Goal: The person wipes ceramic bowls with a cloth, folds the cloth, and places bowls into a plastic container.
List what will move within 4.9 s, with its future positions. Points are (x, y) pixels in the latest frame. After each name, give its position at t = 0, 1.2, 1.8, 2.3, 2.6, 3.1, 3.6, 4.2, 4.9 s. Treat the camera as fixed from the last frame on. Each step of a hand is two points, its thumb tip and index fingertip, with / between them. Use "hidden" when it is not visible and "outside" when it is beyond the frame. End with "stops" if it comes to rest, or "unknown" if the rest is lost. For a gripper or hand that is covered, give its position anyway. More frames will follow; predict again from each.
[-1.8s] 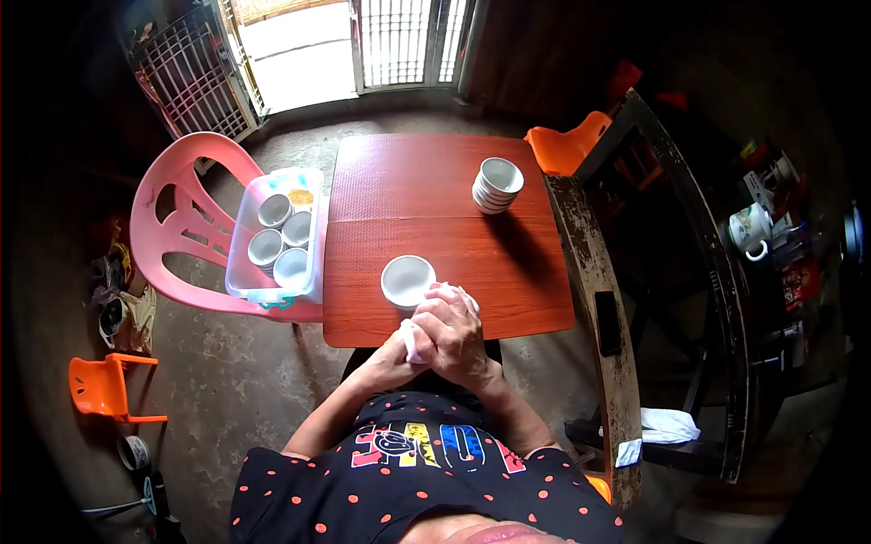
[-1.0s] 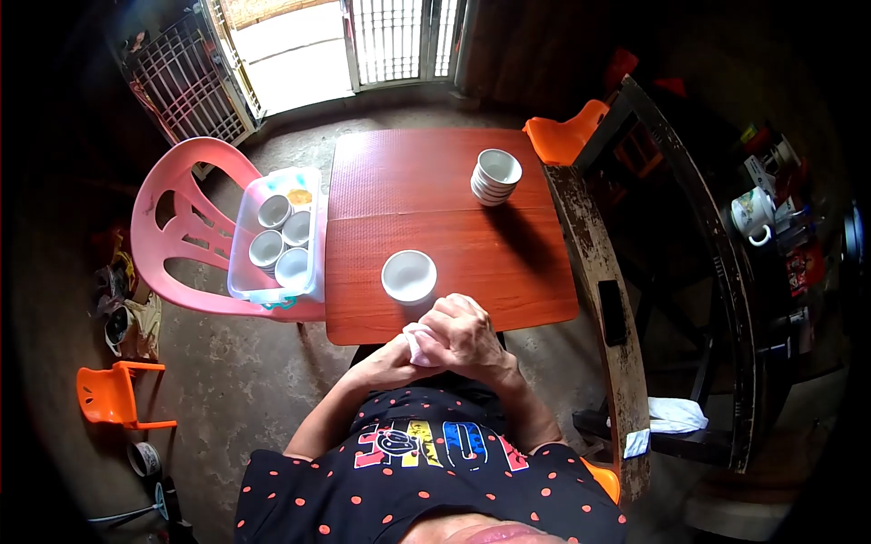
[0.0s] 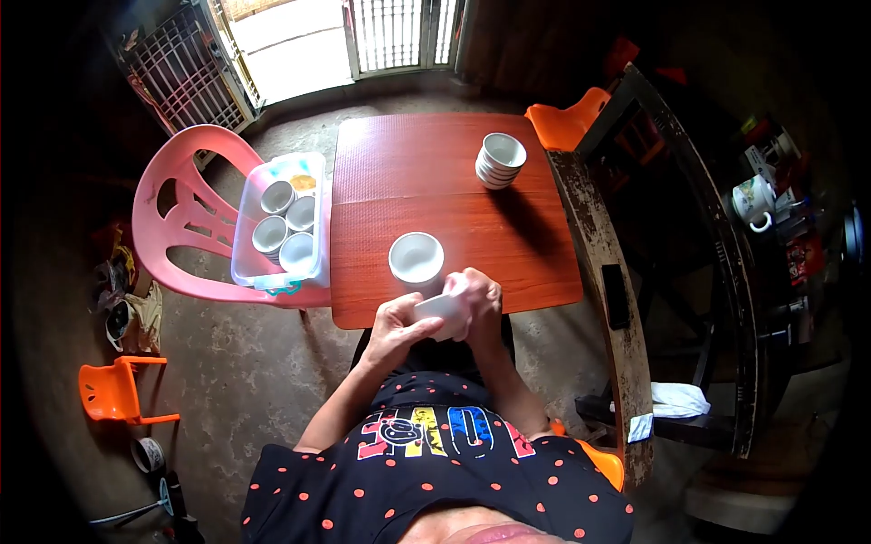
white ceramic bowl: (441, 317) (457, 307) (472, 304) (468, 307) (469, 304) (469, 308) (471, 308) (474, 308) (460, 300)
pink cloth: (460, 296) (471, 287) (494, 277) (468, 299) (492, 286) (477, 301) (466, 299) (497, 290) (504, 269)
left hand: (438, 320)/(436, 312) (453, 315)/(455, 301) (464, 314)/(466, 303) (461, 320)/(464, 311) (460, 310)/(461, 305) (465, 323)/(470, 311) (472, 324)/(474, 310) (464, 310)/(462, 304) (440, 303)/(459, 289)
right hand: (463, 284)/(456, 296) (471, 278)/(470, 291) (495, 274)/(475, 286) (477, 277)/(474, 290) (496, 271)/(479, 285) (471, 292)/(475, 288) (485, 276)/(481, 292) (499, 281)/(484, 284) (517, 256)/(487, 254)

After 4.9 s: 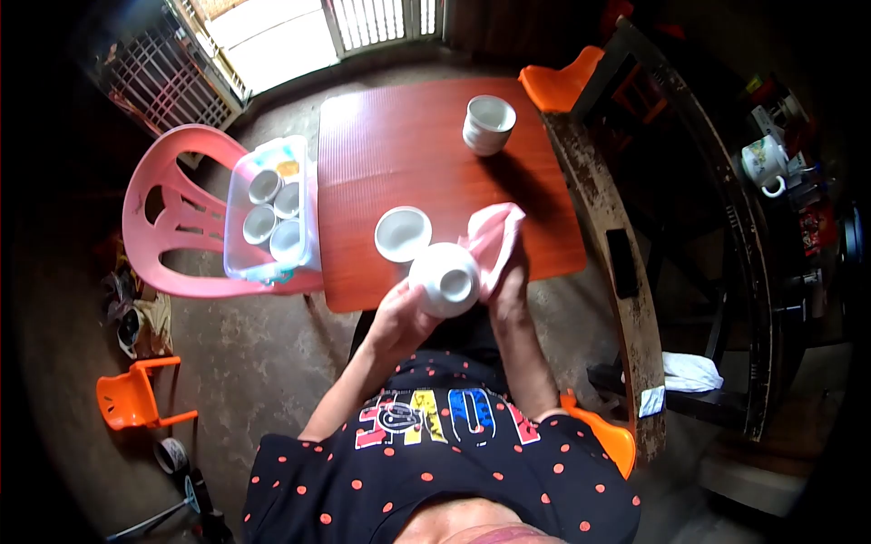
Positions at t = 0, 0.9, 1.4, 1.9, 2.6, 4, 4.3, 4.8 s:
white ceramic bowl: (444, 279) (446, 282) (447, 303) (380, 347) (373, 328) (361, 352) stops
pink cloth: (493, 242) (454, 242) (468, 290) (437, 341) (393, 362) (375, 379) (379, 380) (372, 379)
left hand: (420, 285)/(444, 266) (446, 316)/(455, 288) (440, 346)/(453, 317) (354, 362)/(369, 321) (365, 339)/(370, 301) (334, 335)/(355, 315) (343, 367)/(350, 327) (330, 356)/(352, 324)
right hand: (505, 227)/(474, 227) (473, 240)/(444, 239) (479, 279)/(447, 274) (457, 339)/(443, 302) (399, 351)/(377, 337) (372, 396)/(363, 386) (373, 400)/(365, 381) (371, 400)/(359, 387)

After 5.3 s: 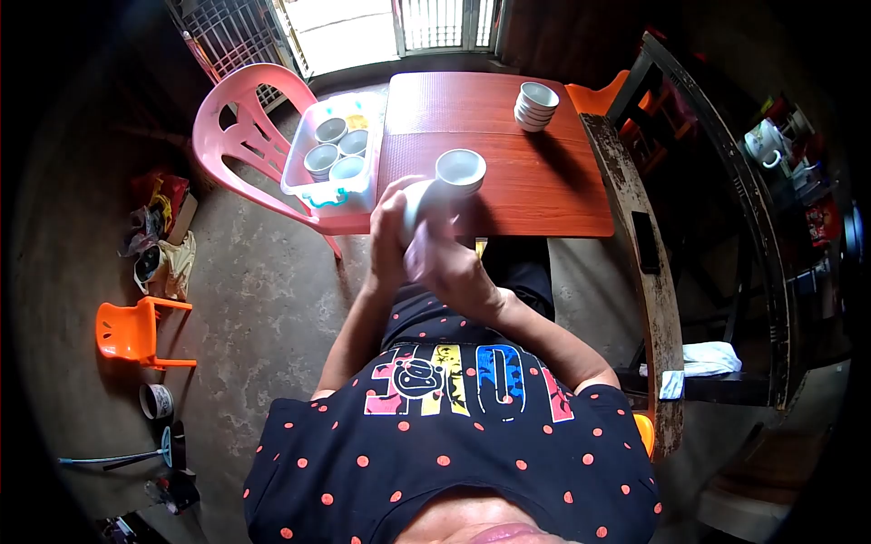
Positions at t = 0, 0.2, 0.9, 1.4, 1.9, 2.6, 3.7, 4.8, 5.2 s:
pink cloth: (429, 238) (438, 222) (415, 241) (425, 240) (428, 236) (442, 232) (426, 239) (441, 226) (443, 233)
right hand: (421, 262)/(414, 244) (424, 262)/(415, 238) (417, 270)/(405, 235) (415, 281)/(407, 229) (428, 254)/(418, 235) (420, 257)/(431, 226) (418, 267)/(414, 253) (424, 234)/(419, 226) (431, 244)/(423, 235)

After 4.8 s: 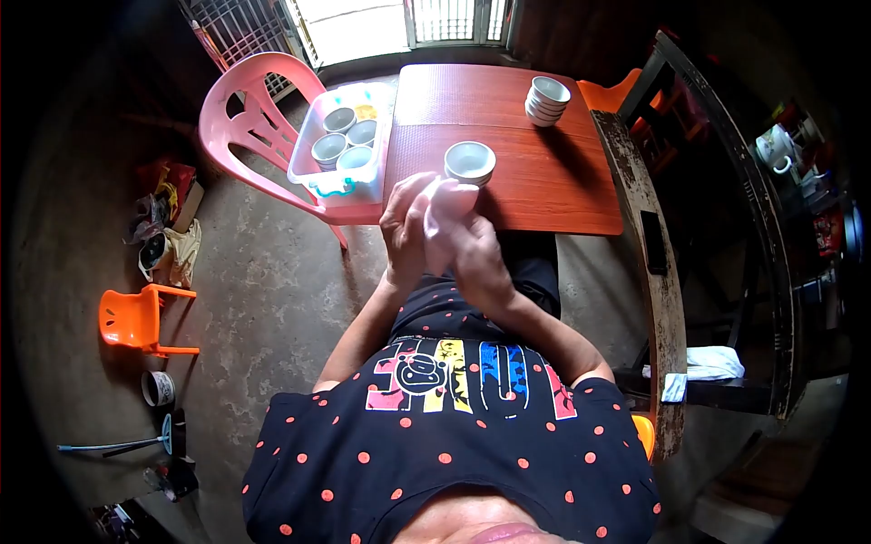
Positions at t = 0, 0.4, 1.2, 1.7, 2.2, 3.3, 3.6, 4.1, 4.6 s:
white ceramic bowl: (429, 207) (436, 205) (428, 213) (434, 215) (448, 219) (467, 212) (467, 210) (464, 213) (446, 217)
pink cloth: (449, 218) (451, 226) (435, 232) (445, 242) (455, 251) (500, 208) (500, 206) (493, 204) (439, 243)
left hand: (417, 192)/(429, 178) (420, 189)/(430, 175) (406, 177)/(438, 186) (419, 185)/(439, 185) (437, 198)/(450, 189) (467, 233)/(470, 180) (474, 235)/(472, 181) (455, 219)/(462, 171) (426, 185)/(469, 197)
right hand: (432, 226)/(427, 217) (438, 236)/(431, 227) (435, 254)/(429, 233) (429, 257)/(430, 240) (444, 263)/(441, 255) (501, 210)/(486, 211) (492, 217)/(484, 224) (488, 219)/(482, 220) (432, 270)/(429, 249)

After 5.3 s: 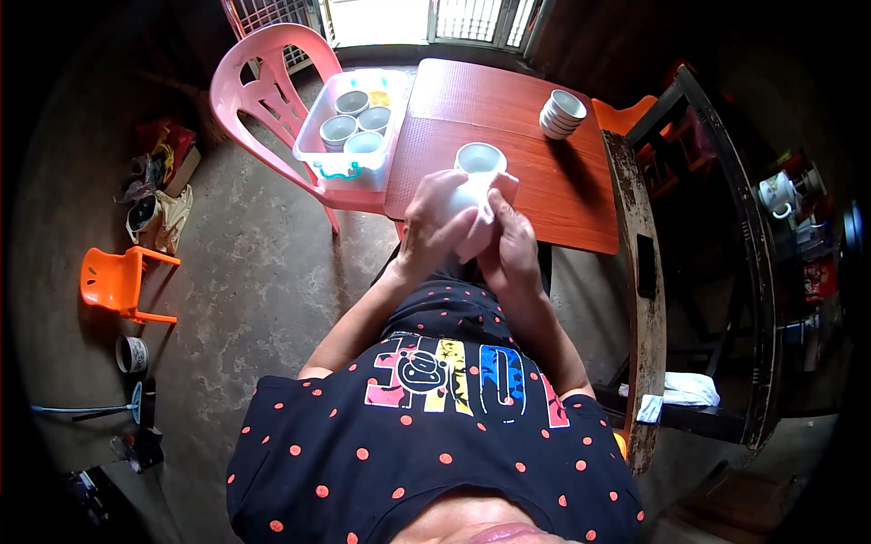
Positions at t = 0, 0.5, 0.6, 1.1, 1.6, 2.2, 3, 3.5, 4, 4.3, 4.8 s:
white ceramic bowl: (465, 204) (458, 201) (450, 198) (440, 204) (445, 214) (470, 198) (478, 204) (478, 207) (477, 214) (492, 208) (501, 229)
pink cloth: (489, 212) (479, 215) (458, 223) (443, 234) (451, 244) (497, 215) (508, 213) (513, 207) (502, 213) (526, 208) (532, 209)
left hand: (461, 201)/(459, 175) (453, 193)/(459, 175) (436, 186)/(453, 175) (426, 176)/(452, 176) (440, 182)/(457, 180) (464, 223)/(465, 173) (474, 213)/(469, 172) (477, 216)/(482, 186) (479, 216)/(481, 184) (481, 217)/(480, 175) (477, 231)/(493, 218)
right hand: (483, 210)/(465, 206) (463, 228)/(456, 211) (443, 244)/(441, 222) (435, 248)/(432, 234) (439, 249)/(435, 239) (487, 215)/(477, 214) (505, 210)/(492, 207) (509, 209)/(497, 207) (499, 216)/(493, 213) (526, 199)/(507, 202) (536, 188)/(511, 187)

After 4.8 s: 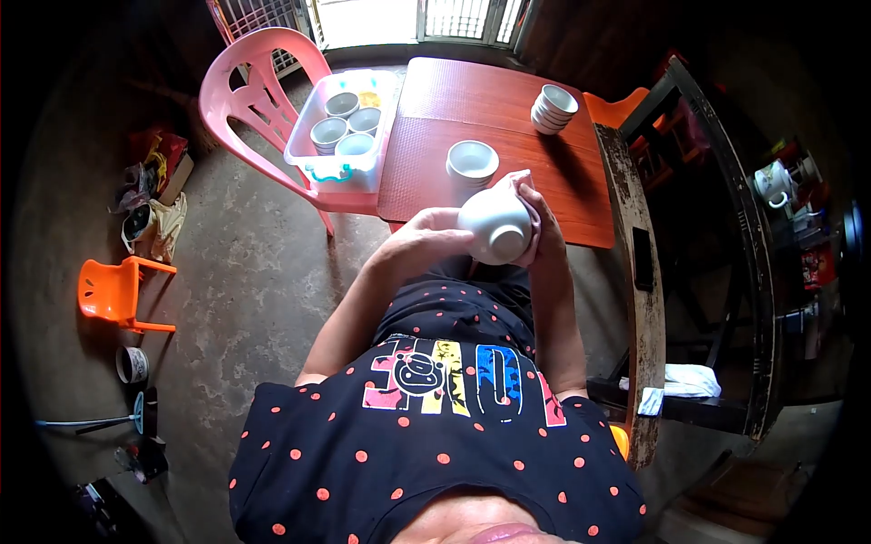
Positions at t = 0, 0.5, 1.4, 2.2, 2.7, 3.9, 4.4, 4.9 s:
white ceramic bowl: (494, 227) (470, 223) (432, 110) (364, 114) (371, 108) stops
pink cloth: (525, 207) (474, 207) (501, 238) (520, 270) (545, 207) (513, 200) (527, 208) (561, 185)
left hand: (469, 230)/(486, 217) (473, 250)/(482, 229) (433, 142)/(436, 128) (370, 129)/(371, 131) (374, 109)/(374, 92) (488, 180)/(490, 179) (476, 187)/(481, 180) (525, 182)/(541, 179)
right hand: (528, 185)/(503, 184) (458, 231)/(459, 201) (514, 222)/(489, 224) (542, 249)/(514, 247) (587, 198)/(558, 188) (543, 202)/(537, 183) (583, 210)/(581, 197) (618, 227)/(610, 220)

